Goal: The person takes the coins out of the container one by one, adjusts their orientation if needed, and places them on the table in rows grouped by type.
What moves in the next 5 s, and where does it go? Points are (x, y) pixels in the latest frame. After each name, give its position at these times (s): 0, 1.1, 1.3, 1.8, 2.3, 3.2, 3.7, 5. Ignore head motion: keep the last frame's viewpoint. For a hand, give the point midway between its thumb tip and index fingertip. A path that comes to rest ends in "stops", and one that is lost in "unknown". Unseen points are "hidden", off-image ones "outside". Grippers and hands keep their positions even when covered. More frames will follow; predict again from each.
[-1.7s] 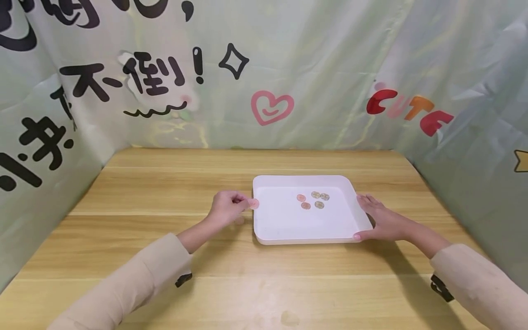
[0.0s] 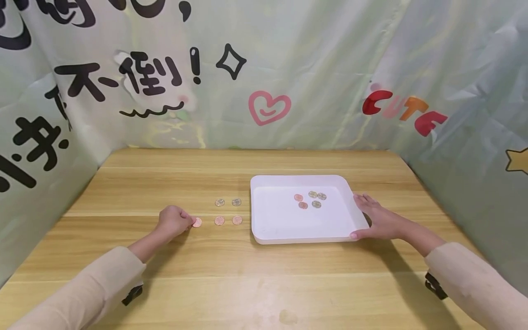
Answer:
copper coin: (303, 205) (303, 205) (303, 205) (303, 205) (303, 205) (304, 203) (304, 202) (291, 198)
left hand: (196, 226) (247, 197) (261, 193) (295, 186) (309, 193) (307, 205) (309, 203) (290, 200)

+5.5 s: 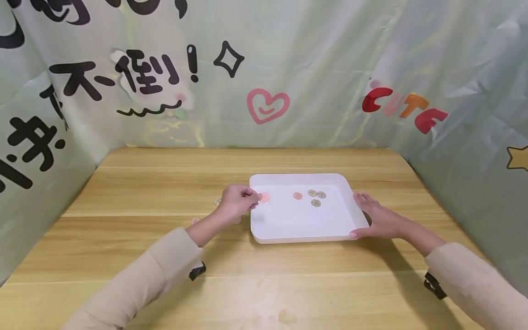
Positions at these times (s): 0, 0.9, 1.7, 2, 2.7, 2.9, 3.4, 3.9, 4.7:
copper coin: (264, 197) (211, 207) (178, 223) stops
left hand: (264, 200) (210, 209) (175, 227) (171, 230) (175, 219) (184, 212) (220, 199) (246, 191) (290, 166)

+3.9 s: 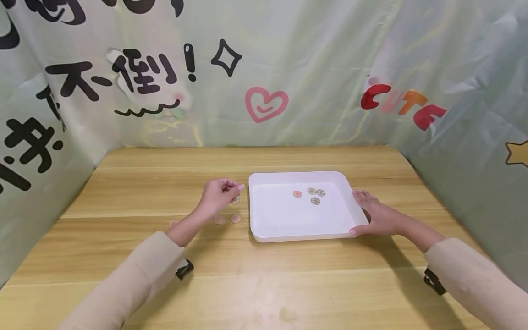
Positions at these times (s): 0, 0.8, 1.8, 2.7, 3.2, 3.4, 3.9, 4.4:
copper coin: (297, 193) (297, 193) (297, 193) (297, 193) (300, 193) (302, 190) (302, 180) (287, 178)
left hand: (245, 190) (289, 165) (310, 169) (301, 195) (300, 191) (301, 188) (303, 182) (289, 180)

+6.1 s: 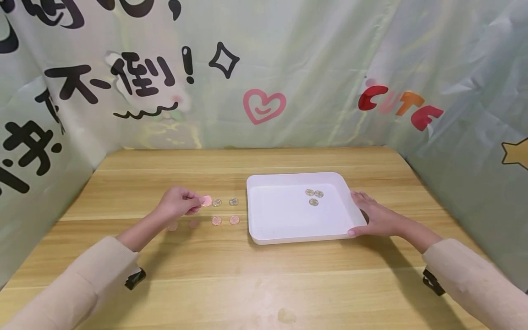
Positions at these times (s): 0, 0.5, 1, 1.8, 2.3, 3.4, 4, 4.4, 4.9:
copper coin: (205, 201) (171, 214) (150, 227) stops
left hand: (205, 205) (170, 220) (147, 232) (148, 224) (176, 208) (246, 197) (286, 197) (306, 192) (317, 191)

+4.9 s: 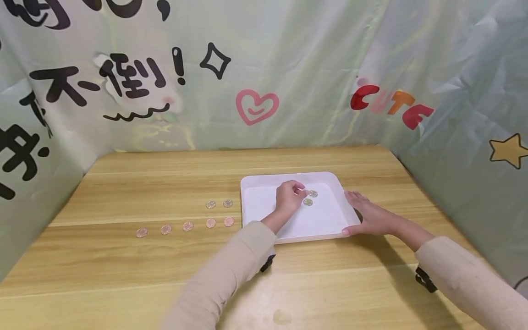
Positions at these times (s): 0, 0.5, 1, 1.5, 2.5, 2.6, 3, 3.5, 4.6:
silver coin: (308, 202) (308, 201) (309, 201) (308, 202) (285, 193) (278, 192) (249, 192) (218, 195) (188, 207)
left hand: (311, 191) (314, 199) (311, 203) (310, 198) (287, 194) (280, 193) (251, 193) (217, 196) (188, 211)

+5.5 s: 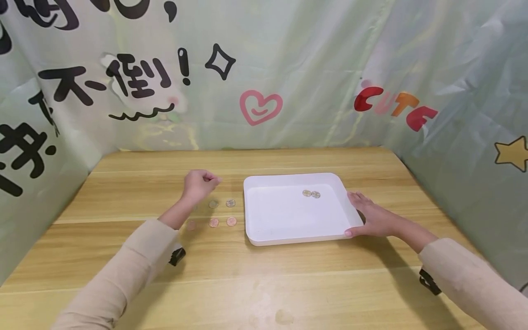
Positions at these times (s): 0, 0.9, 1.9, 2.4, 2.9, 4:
silver coin: (307, 193) (307, 193) (307, 193) (309, 192) (307, 190) (270, 172)
left hand: (222, 181) (286, 170) (311, 193) (312, 196) (310, 188) (271, 174)

